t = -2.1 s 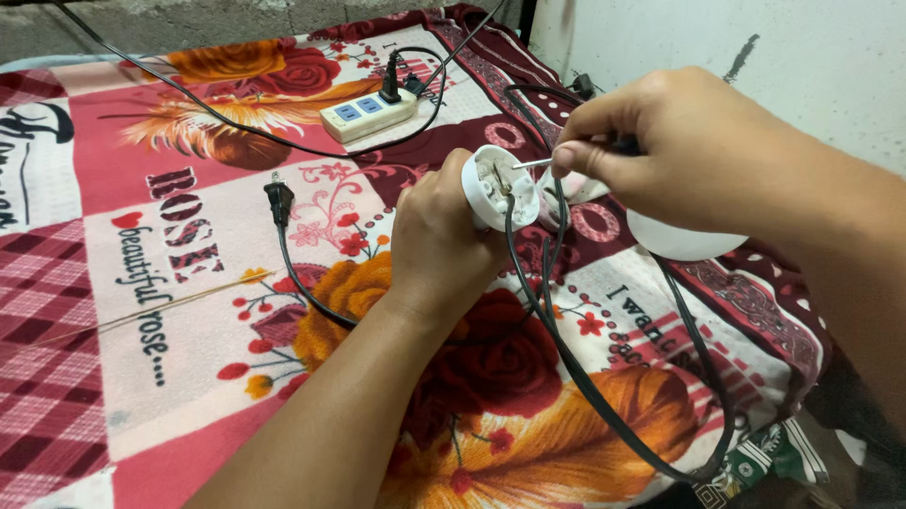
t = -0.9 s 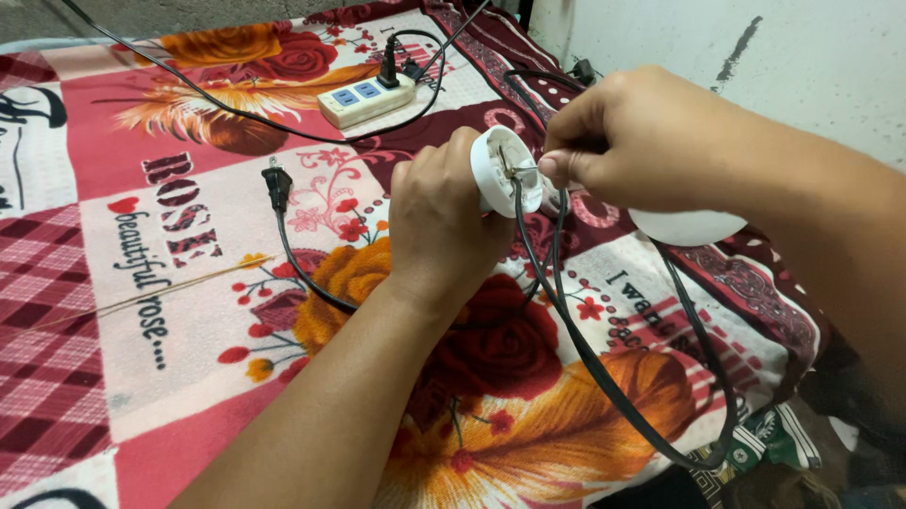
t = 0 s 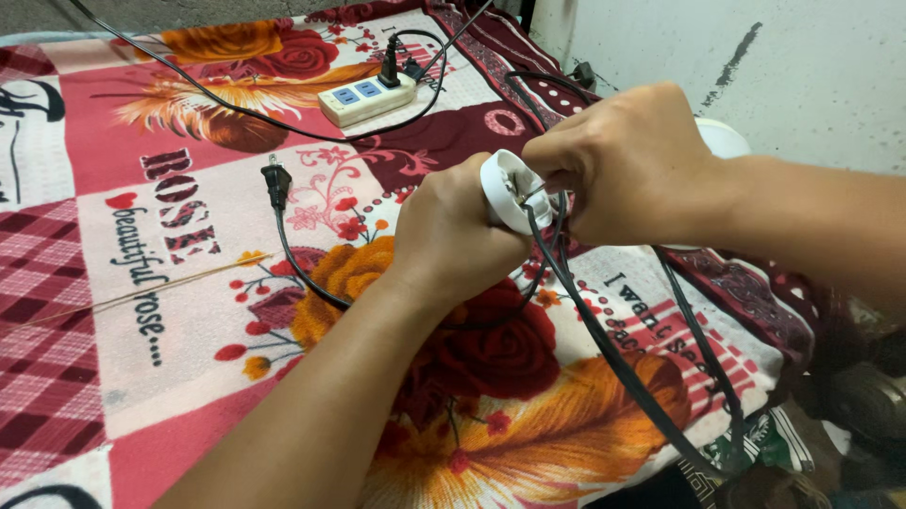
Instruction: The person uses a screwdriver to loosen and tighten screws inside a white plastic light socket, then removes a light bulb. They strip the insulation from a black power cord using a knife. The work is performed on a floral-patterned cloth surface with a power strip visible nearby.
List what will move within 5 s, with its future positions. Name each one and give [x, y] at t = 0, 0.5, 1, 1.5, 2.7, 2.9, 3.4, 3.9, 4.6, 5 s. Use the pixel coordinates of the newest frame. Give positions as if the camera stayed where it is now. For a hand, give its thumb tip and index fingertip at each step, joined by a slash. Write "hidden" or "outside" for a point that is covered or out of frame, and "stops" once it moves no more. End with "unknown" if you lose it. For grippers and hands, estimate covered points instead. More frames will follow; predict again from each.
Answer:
white plastic light socket: [514, 191] [506, 182] [461, 260] [383, 322] [383, 322] [383, 322] [463, 215] [508, 196] [507, 195] [497, 192]
small thin black screwdriver: [538, 191] [502, 224] [472, 252] stops
large black and yellow screwdriver: hidden hidden hidden hidden [407, 206] [455, 153] [681, 116] [701, 77] [689, 83] [671, 88]
black power cord with plug: [654, 413] [732, 398] [568, 503] outside outside outside [615, 495] [635, 433] [632, 424] [632, 424]
left hand: [528, 206]/[512, 191] [524, 232]/[542, 211] [432, 260]/[452, 159] outside [389, 252]/[392, 173] [364, 275]/[399, 181] [467, 256]/[450, 179] [526, 218]/[514, 181] [519, 221]/[507, 187] [502, 217]/[493, 180]
right hand: [572, 190]/[552, 179] [592, 170]/[575, 170] [516, 194]/[509, 182] [426, 191]/[428, 185] [423, 244]/[414, 190] [505, 120]/[504, 112] outside/[787, 41] outside outside/[799, 10] outside

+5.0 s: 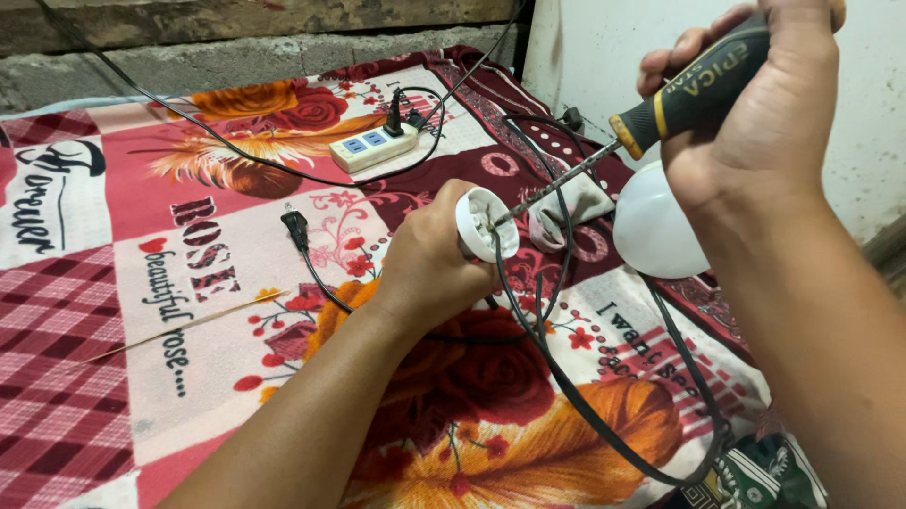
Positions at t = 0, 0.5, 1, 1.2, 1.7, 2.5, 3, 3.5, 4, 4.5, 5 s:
white plastic light socket: [486, 225] [498, 223] [480, 224] [495, 243] [470, 220] [440, 216] [421, 216] [420, 214] [411, 211] stops
large black and yellow screwdriver: [644, 124] [657, 133] [646, 129] [648, 133] [617, 115] [593, 134] [575, 165] [566, 154] [560, 152] [555, 149] [552, 148]
black power cord with plug: [616, 441] [622, 435] [608, 435] [611, 445] [605, 431] [580, 426] [551, 428] [548, 424] [541, 422] [533, 424] [531, 423]
left hand: [495, 246]/[485, 212] [500, 233]/[490, 201] [510, 250]/[494, 218] [514, 262]/[503, 229] [476, 228]/[467, 201] [452, 227]/[439, 197] [426, 225]/[425, 188] [428, 234]/[421, 191] [422, 226]/[413, 185] [416, 218]/[407, 179] [413, 212]/[405, 178]
right hand: outside/[749, 33] outside/[776, 47] [805, 31]/[746, 71] [808, 22]/[746, 60] [704, 34]/[702, 40] [700, 102]/[697, 40] [673, 138]/[658, 114] [703, 78]/[672, 81] [692, 106]/[664, 94] [681, 117]/[676, 50] [680, 104]/[691, 41]

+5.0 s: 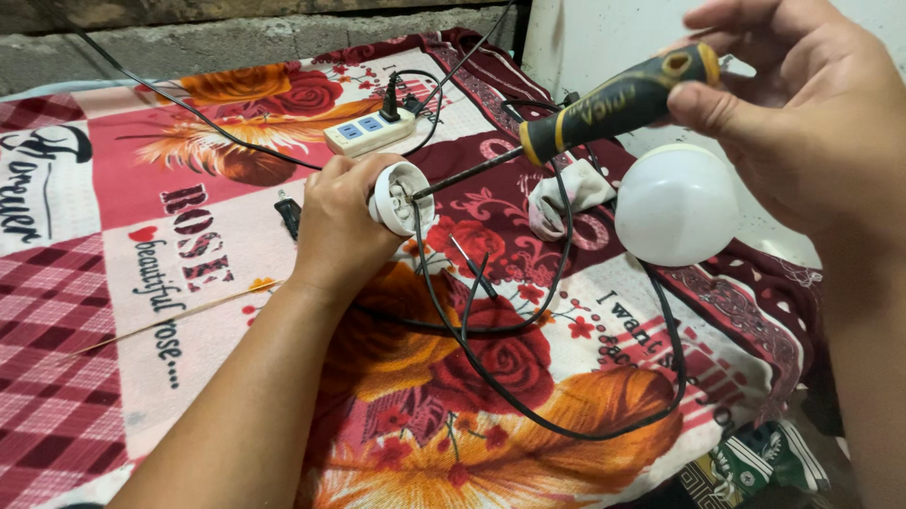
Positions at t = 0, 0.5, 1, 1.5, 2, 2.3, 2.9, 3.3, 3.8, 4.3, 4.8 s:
large black and yellow screwdriver: [551, 136] [554, 142] [552, 142] [560, 156] [565, 173] [569, 179] [567, 196] [567, 179] [565, 190] [561, 212] [566, 175]
right hand: [681, 91]/[693, 26] [686, 74]/[670, 64] [689, 124]/[677, 62] [691, 131]/[671, 91] [674, 144]/[680, 111] [672, 149]/[665, 145] [660, 156]/[645, 174] [655, 182]/[652, 145] [644, 203]/[626, 178] [641, 190]/[626, 209] [647, 192]/[647, 140]

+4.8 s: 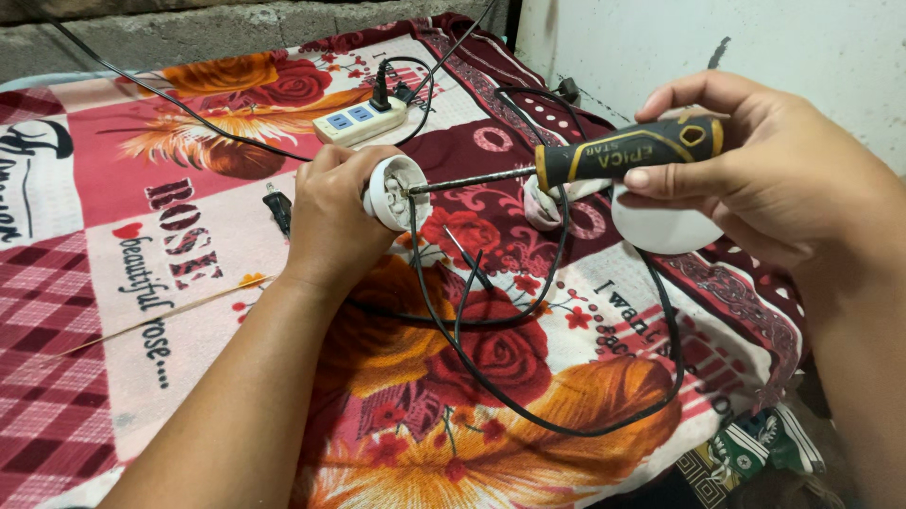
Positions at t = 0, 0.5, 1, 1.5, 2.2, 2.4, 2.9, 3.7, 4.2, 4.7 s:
white plastic light socket: [398, 194] [391, 190] [393, 193] [382, 188] [374, 184] [374, 186] [381, 191] [430, 198] stops
large black and yellow screwdriver: [559, 164] [552, 179] [557, 165] [544, 155] [535, 172] [531, 231] [479, 214] stops
black power cord with plug: [522, 411] [518, 406] [520, 411] [513, 403] [509, 397] [507, 401] [510, 411] [523, 425] stops
left hand: [407, 200]/[399, 160] [399, 193]/[393, 157] [399, 195]/[394, 156] [389, 190]/[382, 153] [379, 187]/[374, 153] [381, 191]/[376, 154] [385, 194]/[382, 154] [439, 201]/[428, 161] [444, 207]/[439, 168] [446, 207]/[439, 169]
right hand: [640, 181]/[641, 127] [653, 133]/[634, 150] [673, 111]/[645, 125] [667, 135]/[651, 112] [645, 171]/[631, 130] [631, 163]/[627, 124] [527, 344]/[555, 290] [486, 184]/[499, 179] [446, 202]/[461, 197] [442, 203]/[455, 194]

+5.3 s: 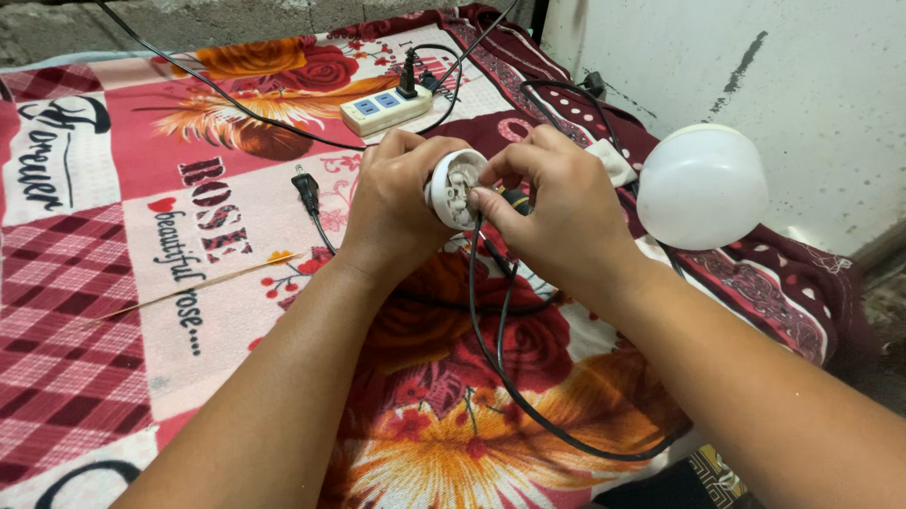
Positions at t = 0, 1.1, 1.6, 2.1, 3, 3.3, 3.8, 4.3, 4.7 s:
white plastic light socket: [456, 188] [461, 195] [431, 178] [441, 178] [392, 156] stops
large black and yellow screwdriver: [517, 201] [517, 201] [517, 201] [517, 201] [537, 145] [530, 157] [531, 160] stops
black power cord with plug: [544, 423] [547, 428] [527, 410] [540, 422] [500, 376] stops
left hand: [480, 202]/[469, 154] [483, 216]/[476, 163] [441, 202]/[436, 147] [469, 209]/[447, 161] [396, 164]/[385, 128] stops
right hand: [478, 198]/[491, 183] [493, 204]/[484, 184] [533, 214]/[527, 211] [531, 278]/[514, 267] [654, 128]/[628, 153] [652, 144]/[623, 169] [654, 146]/[628, 178] stops

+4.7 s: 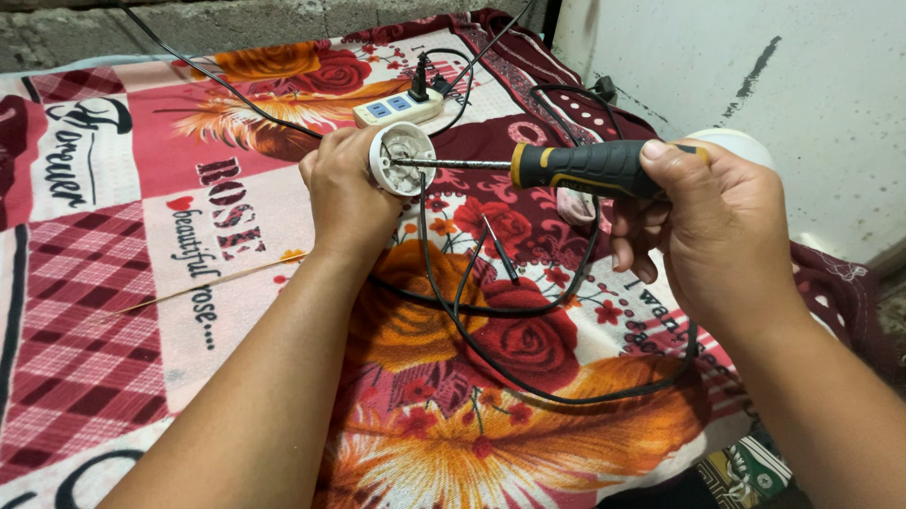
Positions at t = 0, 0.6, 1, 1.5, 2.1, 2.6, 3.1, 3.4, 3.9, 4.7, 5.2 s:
white plastic light socket: [402, 160] [391, 153] [402, 157] [403, 157] [403, 157] [403, 158] [403, 157] [401, 156] [429, 170] stops
small thin black screwdriver: [503, 252] [503, 252] [503, 252] [503, 252] [503, 252] [503, 252] [503, 252] [503, 252] [503, 252] [514, 152] [470, 186]
large black and yellow screwdriver: [539, 165] [525, 166] [522, 158] [549, 155] [546, 158] [547, 159] [547, 159] [544, 156] [540, 203] [530, 209] [530, 209]
black power cord with plug: [510, 379] [509, 372] [514, 381] [513, 379] [513, 380] [511, 379] [513, 381] [511, 379] [525, 403] [524, 406] [525, 412]
left hand: [410, 165]/[398, 135] [412, 172]/[390, 139] [408, 162]/[395, 136] [410, 162]/[397, 135] [411, 162]/[400, 134] [410, 163]/[401, 133] [411, 163]/[400, 136] [410, 160]/[395, 135] [439, 174]/[426, 147] stops
right hand: [662, 150]/[636, 184] [622, 200]/[599, 166] [606, 212]/[605, 144] [647, 144]/[635, 120] [640, 148]/[630, 131] [640, 148]/[628, 130] [639, 138]/[626, 132] [632, 158]/[628, 133] [576, 220]/[589, 192] [539, 169]/[541, 159] [493, 195]/[485, 174]

